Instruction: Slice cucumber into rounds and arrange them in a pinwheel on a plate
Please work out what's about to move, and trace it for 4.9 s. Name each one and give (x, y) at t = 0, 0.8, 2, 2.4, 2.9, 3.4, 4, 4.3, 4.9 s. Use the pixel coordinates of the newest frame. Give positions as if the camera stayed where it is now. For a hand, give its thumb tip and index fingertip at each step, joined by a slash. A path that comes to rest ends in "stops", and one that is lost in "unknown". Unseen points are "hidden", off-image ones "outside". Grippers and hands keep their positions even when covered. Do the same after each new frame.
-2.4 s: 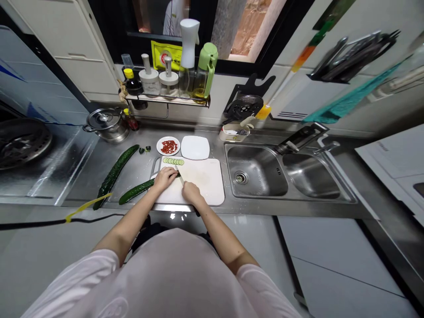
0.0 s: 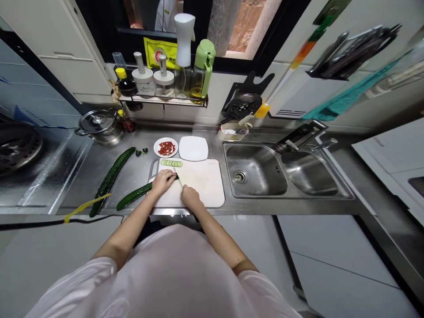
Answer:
kitchen knife with black handle: (182, 185) (186, 193) (200, 189) (202, 190) (203, 190) (202, 190) (206, 186) stops
cucumber with cut end: (140, 192) (139, 191) (142, 190) (142, 190) (142, 190) (142, 190) (146, 187) (146, 187) (129, 176)
round cucumber slice: hidden hidden (183, 174) (182, 164) stops
left hand: (175, 177)/(177, 176) (175, 176)/(177, 175) (181, 173)/(183, 172) (179, 165)/(182, 161) (180, 163)/(182, 164) (182, 164)/(182, 163) (156, 187)/(155, 176) (155, 188)/(156, 180) (139, 173)/(132, 169)
right hand: (185, 192)/(184, 191) (191, 203)/(190, 203) (206, 194)/(206, 184) (209, 198)/(209, 188) (210, 198)/(210, 189) (210, 198)/(210, 189) (211, 191)/(211, 187) stops

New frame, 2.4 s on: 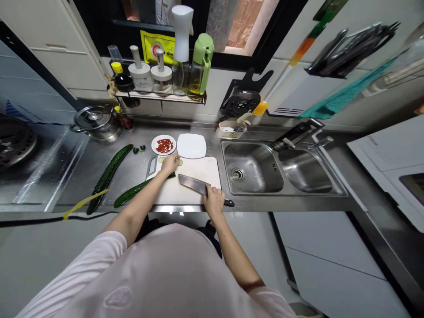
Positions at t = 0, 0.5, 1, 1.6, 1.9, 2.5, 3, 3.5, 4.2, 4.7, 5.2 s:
cucumber with cut end: (140, 187) (140, 187) (140, 187) (144, 184) (143, 185) (127, 174) (127, 173) (126, 174) (126, 177) stops
left hand: (177, 162)/(180, 158) (178, 161)/(180, 161) (180, 161)/(179, 161) (154, 185)/(152, 174) (153, 185)/(153, 177) (136, 171)/(129, 167) (137, 171)/(131, 168) (132, 167)/(130, 166) (180, 163)/(179, 159) (179, 163)/(181, 159) (176, 164)/(177, 163)

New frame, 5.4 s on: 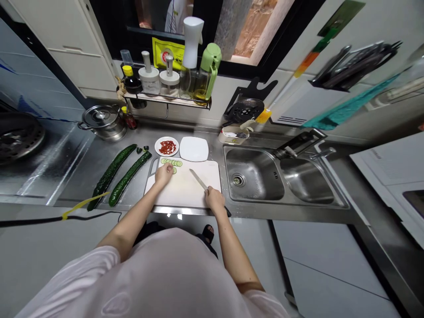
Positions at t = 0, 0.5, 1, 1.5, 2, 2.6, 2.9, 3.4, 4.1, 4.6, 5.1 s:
kitchen knife with black handle: (203, 185) (201, 185) (191, 184) (188, 183) (187, 182) (186, 181) (185, 181) (186, 181) (186, 181) (185, 180) (189, 183)
right hand: (207, 191)/(208, 192) (206, 191)/(208, 192) (196, 190)/(196, 190) (192, 189)/(193, 189) (194, 188)/(194, 188) (193, 186)/(191, 186) (193, 186)/(190, 185) (193, 186)/(190, 185) (193, 185)/(190, 184) (192, 185)/(189, 184) (197, 189)/(195, 188)

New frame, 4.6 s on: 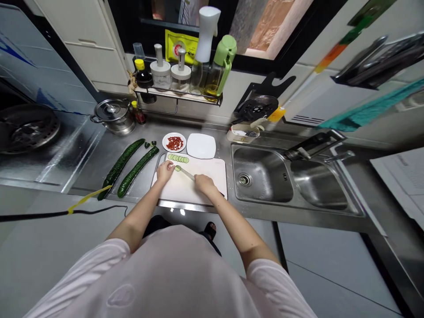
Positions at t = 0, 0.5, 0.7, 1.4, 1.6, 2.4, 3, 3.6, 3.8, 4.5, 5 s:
kitchen knife with black handle: (191, 177) (195, 180) (195, 180) (191, 177) (191, 177) (197, 183) (211, 181) (210, 181) (209, 180) (212, 186) (211, 186)
round cucumber slice: (178, 168) (178, 167) (178, 168) (178, 168) (177, 168) (179, 168) (179, 168) (172, 163) stops
left hand: (174, 166)/(173, 165) (173, 166)/(174, 166) (173, 166)/(174, 166) (174, 167)/(174, 166) (174, 167)/(174, 166) (176, 168)/(176, 166) (177, 168)/(177, 167) (167, 163)/(169, 161) (168, 164)/(169, 164) (186, 161)/(185, 158) (185, 161)/(186, 159)
right hand: (198, 182)/(195, 181) (203, 186)/(201, 185) (203, 187)/(202, 186) (198, 183)/(195, 181) (198, 183)/(195, 181) (203, 188)/(202, 188) (213, 188)/(213, 190) (212, 187)/(212, 188) (211, 187)/(211, 188) (213, 195)/(219, 183) (215, 196)/(219, 192)

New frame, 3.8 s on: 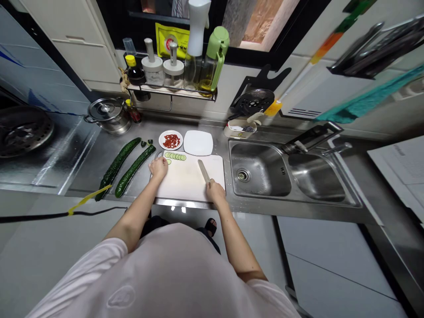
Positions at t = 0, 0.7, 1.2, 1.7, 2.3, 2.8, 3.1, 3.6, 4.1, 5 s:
kitchen knife with black handle: (207, 177) (210, 182) (209, 183) (209, 183) (195, 184) stops
round cucumber slice: (183, 157) (183, 157) (184, 157) (183, 162) (177, 171) stops
left hand: (165, 162)/(166, 162) (183, 159)/(182, 156) (182, 159)/(183, 156) (180, 162)/(181, 159) (174, 173)/(175, 170) (174, 169)/(173, 167) stops
right hand: (209, 183)/(209, 184) (211, 191)/(216, 179) (213, 193)/(217, 188) (213, 193)/(216, 195) (202, 195)/(205, 196) stops

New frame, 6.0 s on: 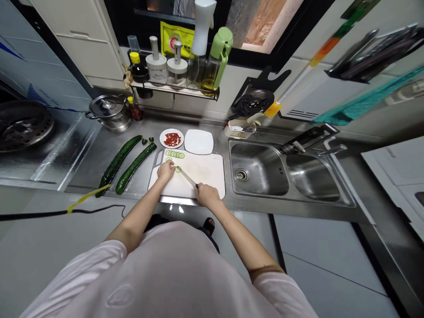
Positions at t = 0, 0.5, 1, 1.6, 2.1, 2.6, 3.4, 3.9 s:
kitchen knife with black handle: (191, 181) (191, 180) (195, 186) (207, 185) stops
round cucumber slice: (178, 169) (178, 169) (178, 169) (179, 169) (171, 163) stops
left hand: (175, 167)/(174, 165) (174, 167)/(174, 165) (174, 168)/(175, 166) (178, 169)/(177, 168) (169, 163)/(169, 163) (165, 162)/(165, 161) (181, 157)/(180, 155) (181, 157)/(183, 154)
right hand: (197, 189)/(200, 189) (197, 188)/(200, 189) (201, 195)/(204, 196) (211, 193)/(214, 198) stops

